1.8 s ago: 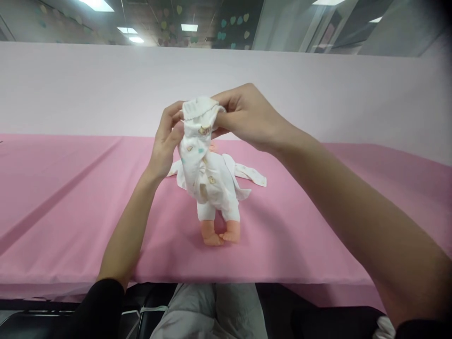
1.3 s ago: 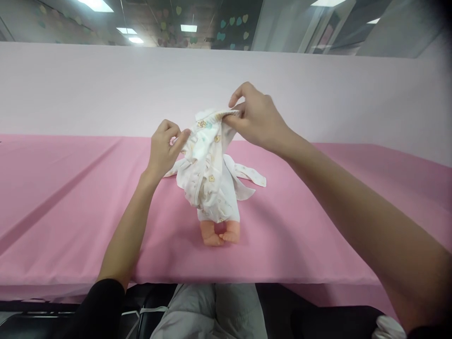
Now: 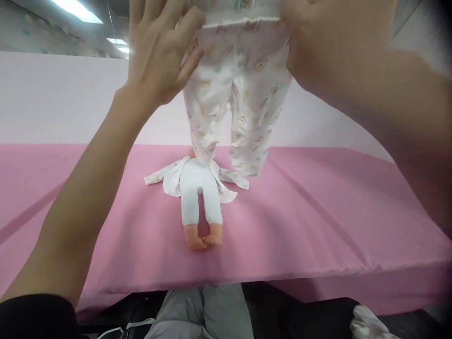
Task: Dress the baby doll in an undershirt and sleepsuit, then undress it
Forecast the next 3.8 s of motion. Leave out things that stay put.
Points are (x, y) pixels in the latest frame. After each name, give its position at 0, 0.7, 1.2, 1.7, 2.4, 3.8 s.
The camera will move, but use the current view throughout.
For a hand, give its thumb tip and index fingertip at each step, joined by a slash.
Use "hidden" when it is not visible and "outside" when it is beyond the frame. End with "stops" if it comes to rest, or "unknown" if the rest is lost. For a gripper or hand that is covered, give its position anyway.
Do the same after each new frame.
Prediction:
white patterned baby pants: (233, 85) (215, 187) (211, 189) (218, 189) (216, 188) (213, 195)
left hand: (205, 59)/(198, 36) (209, 167)/(207, 168) (206, 163)/(204, 169) (213, 184)/(196, 178) (199, 172)/(207, 171) unknown
right hand: (275, 51)/(311, 44) (233, 177)/(246, 180) (200, 176)/(201, 177) (212, 190)/(217, 188) unknown

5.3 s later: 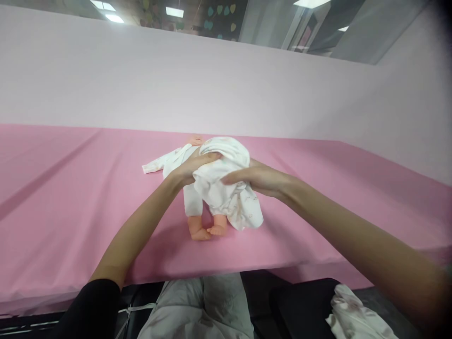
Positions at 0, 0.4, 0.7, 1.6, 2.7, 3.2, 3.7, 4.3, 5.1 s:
white patterned baby pants: (226, 183) (229, 188) (227, 195) (220, 244) (229, 205) (216, 195) (201, 184) (201, 188) (203, 206)
baby doll with white cloth body: (201, 184) (201, 184) (201, 184) (201, 184) (200, 170) (197, 168) (197, 173) stops
left hand: (226, 152)/(229, 157) (221, 194)/(233, 178) (212, 187)/(212, 182) (195, 289)/(196, 275) (208, 231)/(217, 209) (192, 175)/(191, 164) (192, 175)/(189, 167) (168, 158)/(174, 140) (182, 180)/(183, 170)
right hand: (222, 181)/(209, 165) (226, 180)/(217, 178) (216, 201)/(208, 182) (225, 296)/(228, 292) (233, 206)/(220, 195) unknown

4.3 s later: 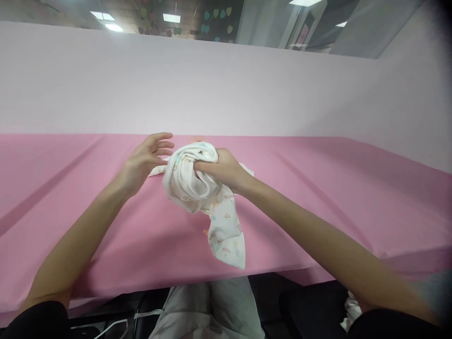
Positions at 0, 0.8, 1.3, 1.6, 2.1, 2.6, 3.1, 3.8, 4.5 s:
white patterned baby pants: (206, 191) (208, 209) (208, 218) (212, 223) (210, 223) (214, 224) (216, 219) (212, 222) (216, 213)
left hand: (171, 162)/(177, 143) (186, 183)/(187, 173) (180, 212)/(197, 181) (186, 221)/(200, 180) (189, 205)/(206, 192) (195, 201)/(202, 199) (188, 208)/(193, 209) (195, 196)/(198, 188) (202, 180)/(203, 180)
right hand: (195, 165)/(195, 166) (195, 182)/(191, 175) (193, 195)/(187, 188) (192, 202)/(190, 193) (198, 196)/(196, 187) (201, 189)/(200, 183) (201, 189)/(201, 182) (206, 195)/(212, 196) (205, 186)/(206, 183)

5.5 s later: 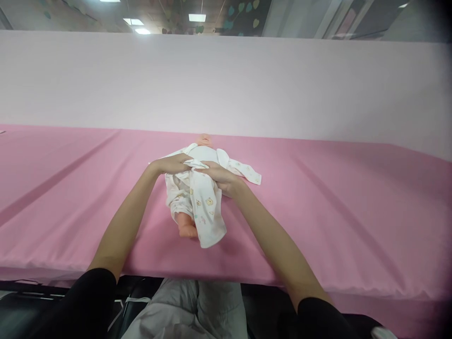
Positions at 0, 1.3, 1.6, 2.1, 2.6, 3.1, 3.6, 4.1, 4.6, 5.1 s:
white patterned baby pants: (199, 200) (200, 203) (199, 204) (197, 206) (197, 202) (198, 203) (197, 206) (201, 205) (203, 208) (203, 212)
left hand: (193, 172)/(196, 174) (196, 184)/(196, 181) (201, 187)/(201, 182) (201, 183)/(201, 181) (200, 186)/(202, 181) (205, 200)/(206, 189) (202, 187)/(204, 186) (206, 198)/(208, 189) (207, 206)/(206, 194) (202, 212)/(210, 201)
right hand: (193, 172)/(192, 169) (201, 182)/(196, 176) (203, 186)/(200, 172) (200, 194)/(195, 175) (202, 183)/(197, 169) (206, 189)/(199, 173) (202, 194)/(195, 175) (212, 198)/(214, 173) (230, 215)/(230, 205) (211, 226)/(215, 209)

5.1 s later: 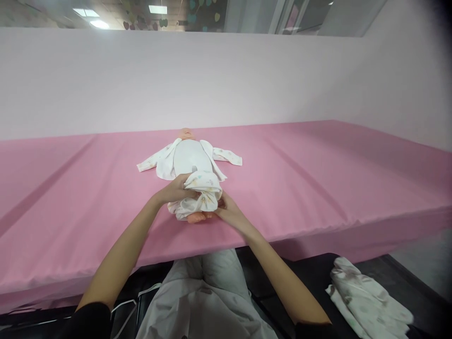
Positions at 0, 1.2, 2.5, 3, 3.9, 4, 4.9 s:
left hand: (199, 195)/(204, 186) (200, 202)/(196, 200) (200, 193)/(203, 188) (199, 192)/(202, 187) (207, 196)/(204, 176) (210, 199)/(206, 184) (209, 194)/(206, 189)
right hand: (208, 207)/(208, 193) (204, 173)/(204, 170) (209, 193)/(205, 177) (214, 191)/(205, 179) (219, 181)/(215, 172) (219, 181)/(215, 172) (221, 182)/(221, 182)

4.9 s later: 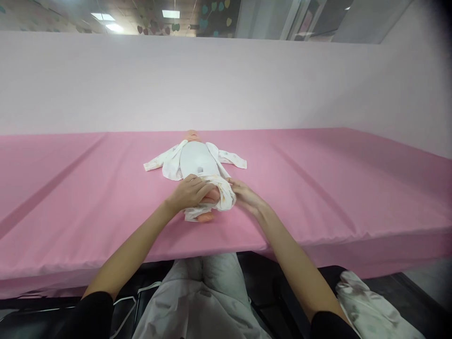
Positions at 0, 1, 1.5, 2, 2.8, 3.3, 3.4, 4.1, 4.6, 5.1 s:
white patterned baby pants: (210, 196) (209, 189) (209, 193) (208, 194) (204, 190) stops
left hand: (214, 196)/(210, 191) (228, 207)/(224, 201) (217, 171)/(211, 176) unknown
right hand: (226, 185)/(226, 185) (221, 171)/(221, 169) (222, 164)/(218, 164) (217, 169)/(218, 172) (218, 164)/(220, 169) (210, 165)/(211, 169) (208, 162)/(211, 166) (213, 163)/(221, 169) (210, 160)/(214, 167) (211, 166)/(214, 169)

